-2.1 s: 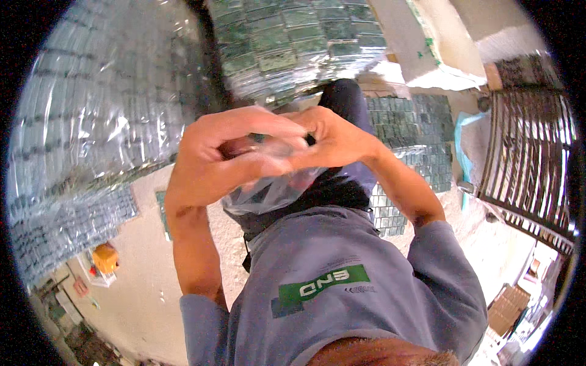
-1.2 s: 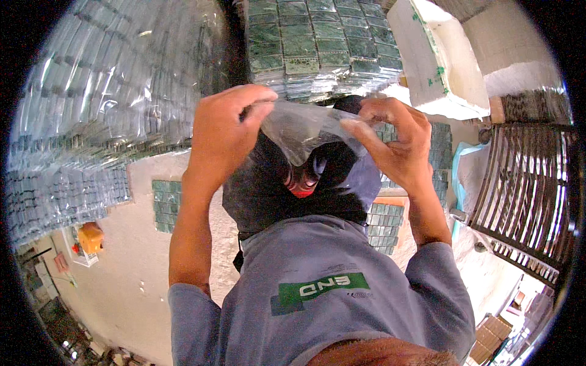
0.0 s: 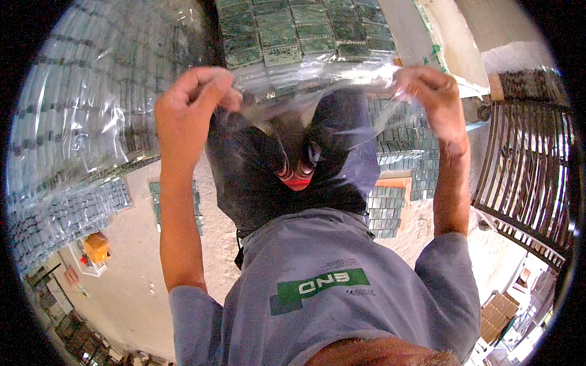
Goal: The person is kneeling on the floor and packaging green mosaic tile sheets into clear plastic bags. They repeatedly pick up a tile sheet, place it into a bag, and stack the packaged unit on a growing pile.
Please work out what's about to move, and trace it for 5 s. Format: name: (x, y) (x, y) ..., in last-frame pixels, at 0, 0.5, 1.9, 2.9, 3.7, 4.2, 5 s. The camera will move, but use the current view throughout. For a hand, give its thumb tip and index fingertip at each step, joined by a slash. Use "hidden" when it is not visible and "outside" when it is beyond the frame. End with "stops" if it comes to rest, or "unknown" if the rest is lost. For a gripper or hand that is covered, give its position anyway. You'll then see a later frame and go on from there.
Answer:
clear plastic sheet: (316, 105) (304, 54) (292, 26) (290, 19) stops
green mosaic tile sheet: (396, 126) (396, 126) (396, 126) (396, 126) (385, 136) (427, 151) (498, 185)
left hand: (224, 79)/(229, 76) outside outside outside outside outside (368, 54)/(366, 27)
right hand: (402, 82)/(395, 82) outside outside (364, 107)/(360, 90) (363, 123)/(365, 117) (450, 169)/(453, 156) (540, 210)/(539, 200)

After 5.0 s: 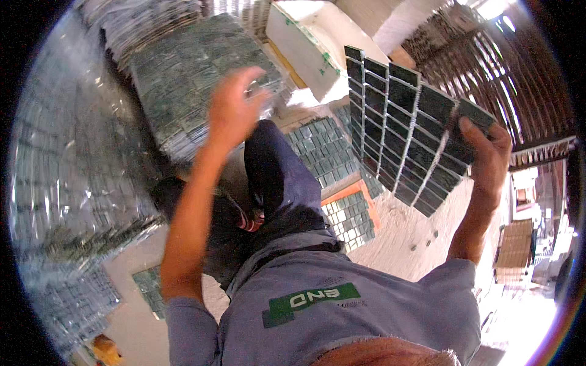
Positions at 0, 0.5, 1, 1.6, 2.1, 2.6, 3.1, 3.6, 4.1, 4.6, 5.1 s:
green mosaic tile sheet: (412, 133) (336, 70) (204, 54) (197, 61) (201, 85) (205, 84) (217, 78) stops
left hand: (265, 93)/(257, 72) (287, 163)/(280, 154) (177, 116)/(180, 132) (159, 96)/(166, 107) (136, 124)/(129, 127) (162, 109)/(144, 111) (156, 111)/(138, 115) (154, 117)/(135, 119) (153, 119)/(134, 120) (158, 113)/(139, 114) (158, 112)/(139, 113)
right hand: (465, 123)/(461, 118) (464, 5)/outside outside outside (270, 12)/(270, 20) (259, 52)/(267, 51) (251, 54)/(263, 60) (338, 45)/(340, 46) (330, 63)/(330, 62) (339, 55)/(341, 55) (349, 39)/(350, 44)

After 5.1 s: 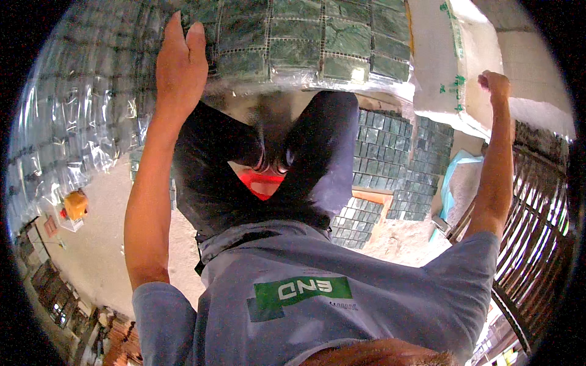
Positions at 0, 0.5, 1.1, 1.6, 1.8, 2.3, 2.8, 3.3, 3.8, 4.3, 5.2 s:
clear plastic sheet: hidden (482, 103) (514, 183) (440, 249) (431, 246) (424, 180) (375, 172) (332, 142) (306, 51) (293, 11) (297, 14)
left hand: (198, 25)/(177, 14) (206, 19)/(187, 9) (351, 135)/(349, 49) (400, 191)/(430, 151) (405, 200)/(417, 151) (407, 237)/(429, 175) (353, 188)/(363, 174) (262, 195)/(280, 158) outside outside outside
right hand: (484, 69)/(481, 74) (514, 97)/(509, 95) (564, 217)/(551, 201) unknown

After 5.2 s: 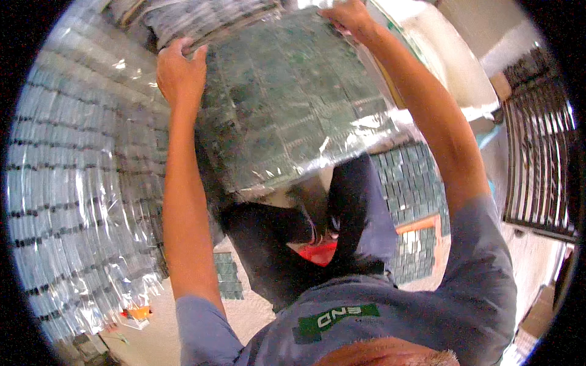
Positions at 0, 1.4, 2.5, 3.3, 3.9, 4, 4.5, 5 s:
clear plastic sheet: (288, 102) (259, 92) (259, 92) (259, 92) (259, 92) (259, 92) hidden hidden
green mosaic tile sheet: (405, 183) (390, 184) (435, 212) (515, 220) (378, 119) (312, 101) (272, 79) (293, 108)
left hand: (205, 46)/(188, 45) (240, 72)/(230, 60) (241, 65)/(231, 53) (426, 212)/(418, 171) (308, 221)/(322, 210) (271, 203)/(290, 194) (224, 142)/(239, 144) (195, 170)/(180, 168)
right hand: (318, 13)/(322, 12) (375, 165)/(368, 153) (461, 220)/(463, 209) unknown

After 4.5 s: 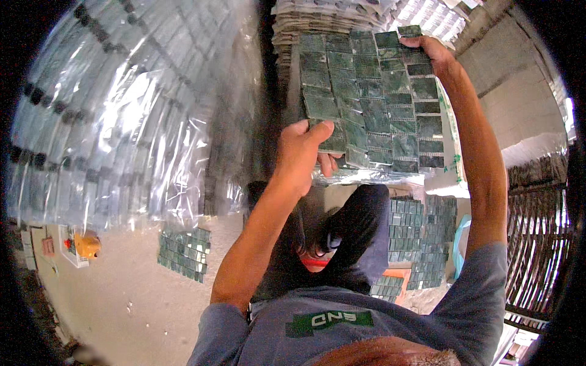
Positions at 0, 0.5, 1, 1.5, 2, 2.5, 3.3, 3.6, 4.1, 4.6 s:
green mosaic tile sheet: (371, 101) (373, 129) stops
left hand: (329, 122)/(334, 132) (284, 130)/(262, 122) (331, 129)/(312, 100) (374, 100)/(370, 78) (380, 100)/(373, 80) (381, 101)/(376, 81) (373, 98)/(371, 77) (369, 94)/(366, 75) (354, 87)/(358, 72) (370, 86)/(364, 66)
right hand: (400, 39)/(397, 43) (436, 69)/(435, 74) (461, 152)/(457, 148) (460, 148)/(464, 145) (453, 146)/(450, 149) (460, 146)/(463, 147) (493, 134)/(489, 136) (490, 147)/(490, 148) (498, 161)/(497, 161) (533, 199)/(531, 201)

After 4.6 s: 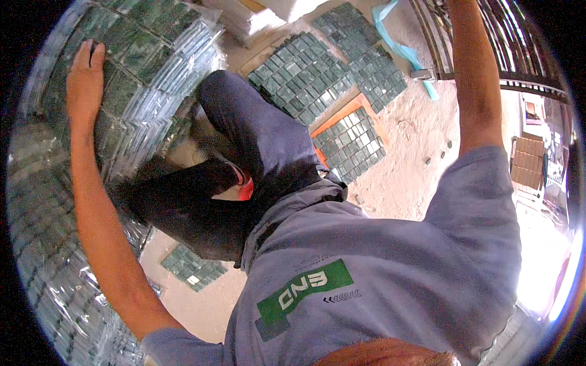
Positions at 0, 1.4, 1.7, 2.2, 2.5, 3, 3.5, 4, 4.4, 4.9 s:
clear plastic sheet: hidden (285, 149) (278, 136) (284, 124) (262, 118) (221, 156) (183, 187) (200, 179) (201, 182) (203, 193)
crumpled clear plastic sheet: hidden (207, 81) (187, 127) (210, 211) (204, 268) (203, 278) (218, 244) (191, 259) (205, 261) (197, 278)
left hand: (98, 47)/(88, 40) (270, 93)/(259, 98) (242, 109)/(248, 120) (159, 214)/(151, 193) (160, 283)/(138, 274) (175, 261)/(154, 244) (189, 198)/(155, 194) (147, 241)/(137, 229) (180, 229)/(126, 230) (145, 240)/(144, 236)
right hand: outside (276, 128)/(275, 104) (291, 104)/(281, 111) (330, 63)/(320, 54) (291, 47)/(279, 43) (180, 79)/(183, 89) (143, 148)/(154, 155) (170, 83)/(178, 101) (164, 105)/(171, 112) (212, 88)/(209, 103)

